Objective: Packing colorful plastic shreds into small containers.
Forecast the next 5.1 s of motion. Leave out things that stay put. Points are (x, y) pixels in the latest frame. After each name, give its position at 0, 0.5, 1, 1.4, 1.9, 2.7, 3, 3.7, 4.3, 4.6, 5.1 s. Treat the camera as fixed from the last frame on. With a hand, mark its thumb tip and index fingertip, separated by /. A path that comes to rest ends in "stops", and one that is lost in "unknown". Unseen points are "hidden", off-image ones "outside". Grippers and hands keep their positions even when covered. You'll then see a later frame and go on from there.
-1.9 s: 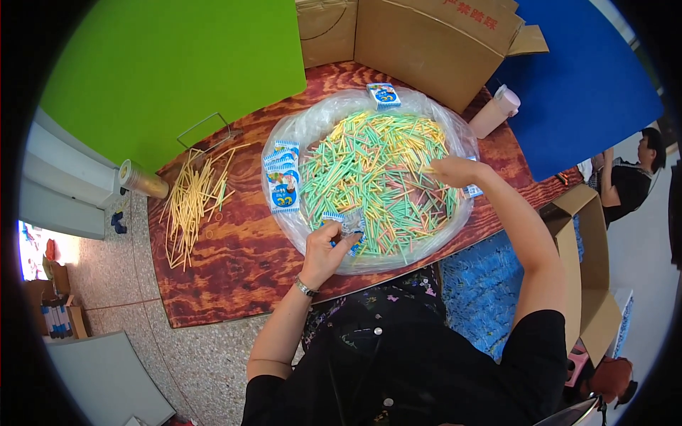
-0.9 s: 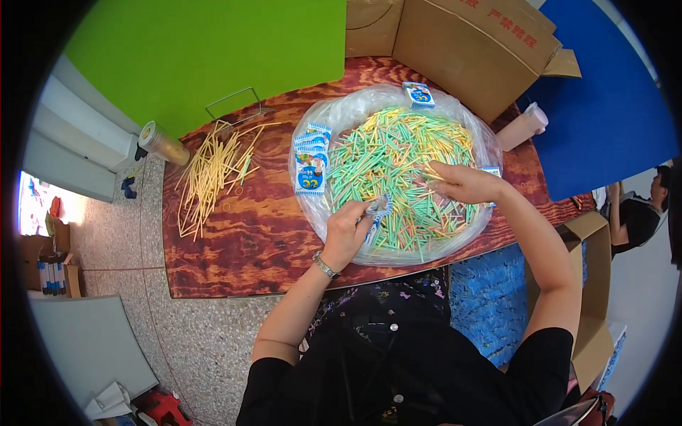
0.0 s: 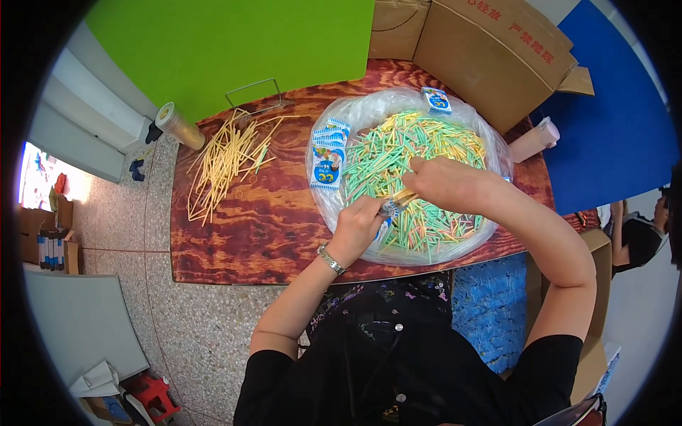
blue and white candy pouch: (389, 209) (392, 210) (393, 205) (390, 200) (355, 184) (327, 169) stops
blue and white candy pouch: hidden hidden hidden hidden (368, 223) (368, 223) (368, 223) (385, 215) (396, 211) (390, 214) (390, 215)
bunch of colorful plastic sticks: (405, 197) (406, 197) (399, 197) (389, 195) (357, 176) hidden hidden hidden hidden hidden hidden
left hand: (384, 215)/(385, 202) (385, 218)/(384, 206) (395, 216)/(386, 204) (392, 218)/(389, 199) (349, 206)/(340, 179) (331, 198)/(331, 184) (335, 197)/(333, 182) (372, 221)/(367, 202) (395, 224)/(381, 224) (391, 227)/(378, 224) (390, 227)/(378, 225)
right hand: (419, 193)/(419, 188) (425, 192)/(422, 185) (427, 195)/(410, 180) (410, 198)/(404, 190) (380, 187)/(371, 180) (355, 167)/(354, 157) (383, 209)/(389, 201) (401, 208)/(400, 200) (413, 216)/(409, 205) (458, 151)/(459, 144) (458, 148)/(458, 145)

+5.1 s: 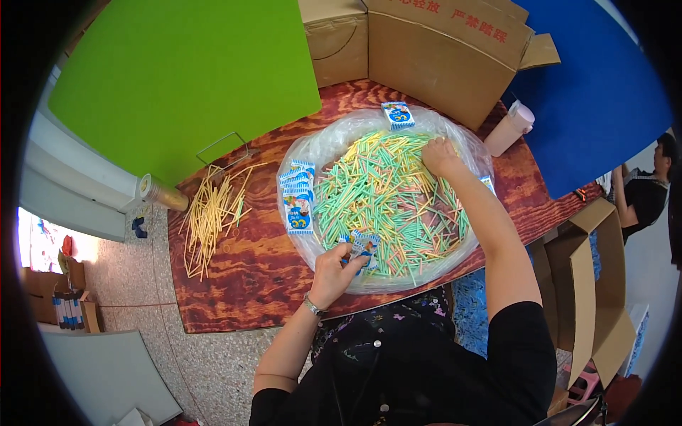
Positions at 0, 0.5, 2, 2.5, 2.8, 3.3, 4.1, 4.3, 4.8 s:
blue and white candy pouch: (363, 246) (363, 243) (362, 243) (350, 248) (325, 231) (298, 215) stops
blue and white candy pouch: hidden hidden hidden hidden (345, 257) (345, 257) (361, 247) (366, 241) (359, 237)
bunch of colorful plastic sticks: hidden (442, 156) (375, 231) (348, 248) hidden hidden hidden hidden hidden
left hand: (365, 258)/(354, 258) (366, 257)/(356, 256) (354, 248)/(355, 235) (351, 251)/(347, 228) (320, 252)/(309, 226) (313, 245)/(309, 229) (360, 255)/(354, 257) (366, 249)/(356, 254) (362, 252)/(348, 254)
right hand: (429, 157)/(430, 153) (438, 158)/(435, 159) (393, 228)/(395, 220) (365, 246)/(343, 236) (340, 227)/(333, 223) (335, 212)/(333, 206) (370, 245)/(369, 236) (382, 244)/(381, 235) (400, 214)/(395, 208)

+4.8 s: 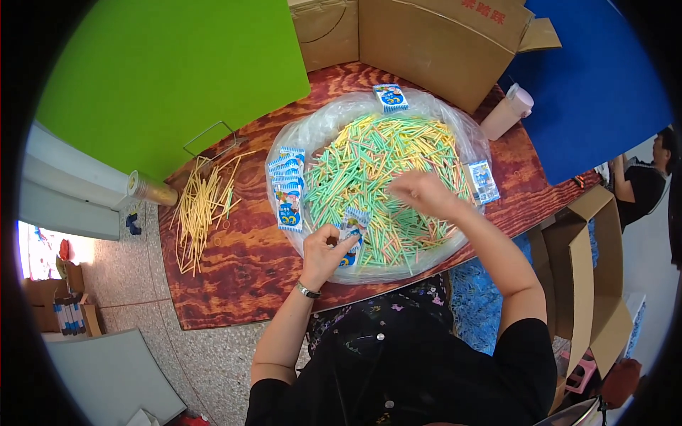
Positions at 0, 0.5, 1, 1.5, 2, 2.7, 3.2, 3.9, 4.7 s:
blue and white candy pouch: (353, 226) (358, 226) (353, 225) (353, 214) (355, 220) (333, 215) (294, 214) stops
blue and white candy pouch: hidden hidden hidden hidden hidden (342, 248) (342, 248) (346, 243) (358, 229)
bunch of colorful plastic sticks: hidden hidden (412, 168) (389, 191) (379, 214) (335, 209) hidden hidden hidden
left hand: (356, 241)/(342, 243) (358, 240)/(347, 244) (353, 237)/(340, 240) (354, 226)/(339, 230) (345, 230)/(339, 230) (325, 222)/(328, 213) (290, 218)/(284, 216) (341, 237)/(335, 224) (360, 240)/(340, 244)
right hand: (395, 201)/(390, 194) (401, 169)/(399, 166) (416, 175)/(420, 173) (400, 201)/(403, 193) (400, 213)/(401, 207) (348, 207)/(326, 184) (320, 207)/(312, 194) (361, 220)/(356, 214) (387, 158)/(386, 149)

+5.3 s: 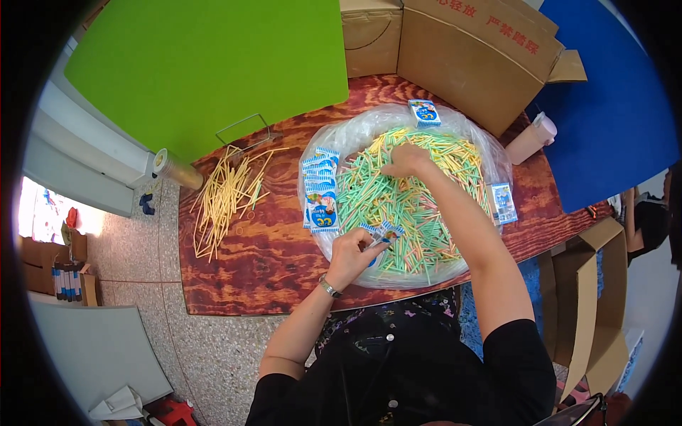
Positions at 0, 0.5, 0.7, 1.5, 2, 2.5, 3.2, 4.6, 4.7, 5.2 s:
blue and white candy pouch: (386, 235) (380, 236) (375, 229) (387, 203) (384, 224) (382, 231) (376, 230) (324, 213) stops
blue and white candy pouch: hidden hidden hidden hidden hidden hidden hidden (369, 243) (373, 242) (382, 235)
bunch of colorful plastic sticks: hidden (400, 152) (414, 155) (439, 182) (452, 198) (456, 198) (399, 221) hidden hidden hidden
left hand: (385, 246)/(365, 249) (380, 244)/(361, 248) (378, 238)/(360, 242) (391, 204)/(395, 191) (389, 233)/(387, 224) (385, 240)/(377, 234) (379, 236)/(366, 236) (320, 221)/(311, 214) (329, 224)/(316, 213) (371, 246)/(361, 246)
right hand: (386, 172)/(398, 163) (396, 158)/(407, 157) (415, 168)/(419, 177) (420, 214)/(424, 207) (457, 203)/(459, 199) (464, 205)/(466, 203) (412, 231)/(421, 217) (385, 231)/(385, 223) (390, 229)/(389, 223) (404, 235)/(403, 230)

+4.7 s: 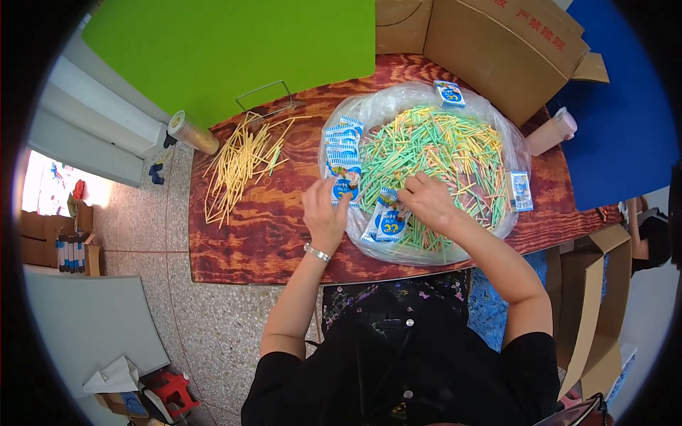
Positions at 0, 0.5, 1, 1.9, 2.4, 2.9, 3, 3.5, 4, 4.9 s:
blue and white candy pouch: (390, 216) (401, 209) (410, 215) (415, 207) (408, 207) (410, 207) (411, 209) (411, 210) (407, 207) (398, 198)
bunch of colorful plastic sticks: hidden hidden hidden hidden hidden (473, 156) (479, 166) hidden hidden (437, 192)
left hand: (347, 194)/(336, 182) (389, 221)/(378, 220) (409, 218)/(400, 219) (412, 218)/(394, 217) (406, 218)/(389, 216) (407, 219)/(390, 216) (408, 220)/(392, 217) (405, 222)/(394, 215) (397, 217)/(394, 209) (392, 210)/(385, 205)
right hand: (409, 204)/(408, 199) (423, 211)/(422, 206) (420, 210)/(424, 201) (468, 163)/(473, 160) (463, 162)/(468, 159) (483, 164)/(487, 173) (486, 174)/(493, 179) (474, 187)/(481, 182) (476, 187)/(478, 186) (434, 204)/(431, 208)

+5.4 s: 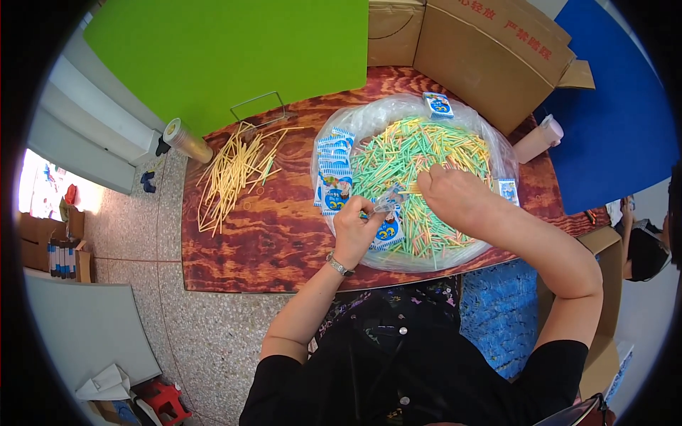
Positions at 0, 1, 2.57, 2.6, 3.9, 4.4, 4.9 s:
blue and white candy pouch: (387, 200) (383, 187) (353, 208) (350, 207) (335, 201) stops
bunch of colorful plastic sticks: (411, 191) (386, 182) (349, 205) (349, 205) hidden hidden hidden
left hand: (383, 213)/(370, 212) (390, 203)/(376, 201) (349, 230)/(340, 210) (346, 229)/(336, 209) (389, 235)/(378, 235) (399, 233)/(384, 233) (391, 233)/(378, 233)
right hand: (434, 198)/(432, 190) (422, 190)/(412, 179) (374, 199)/(369, 193) (370, 197)/(365, 191) (394, 221)/(396, 210) (458, 167)/(463, 157) (452, 171)/(459, 163)

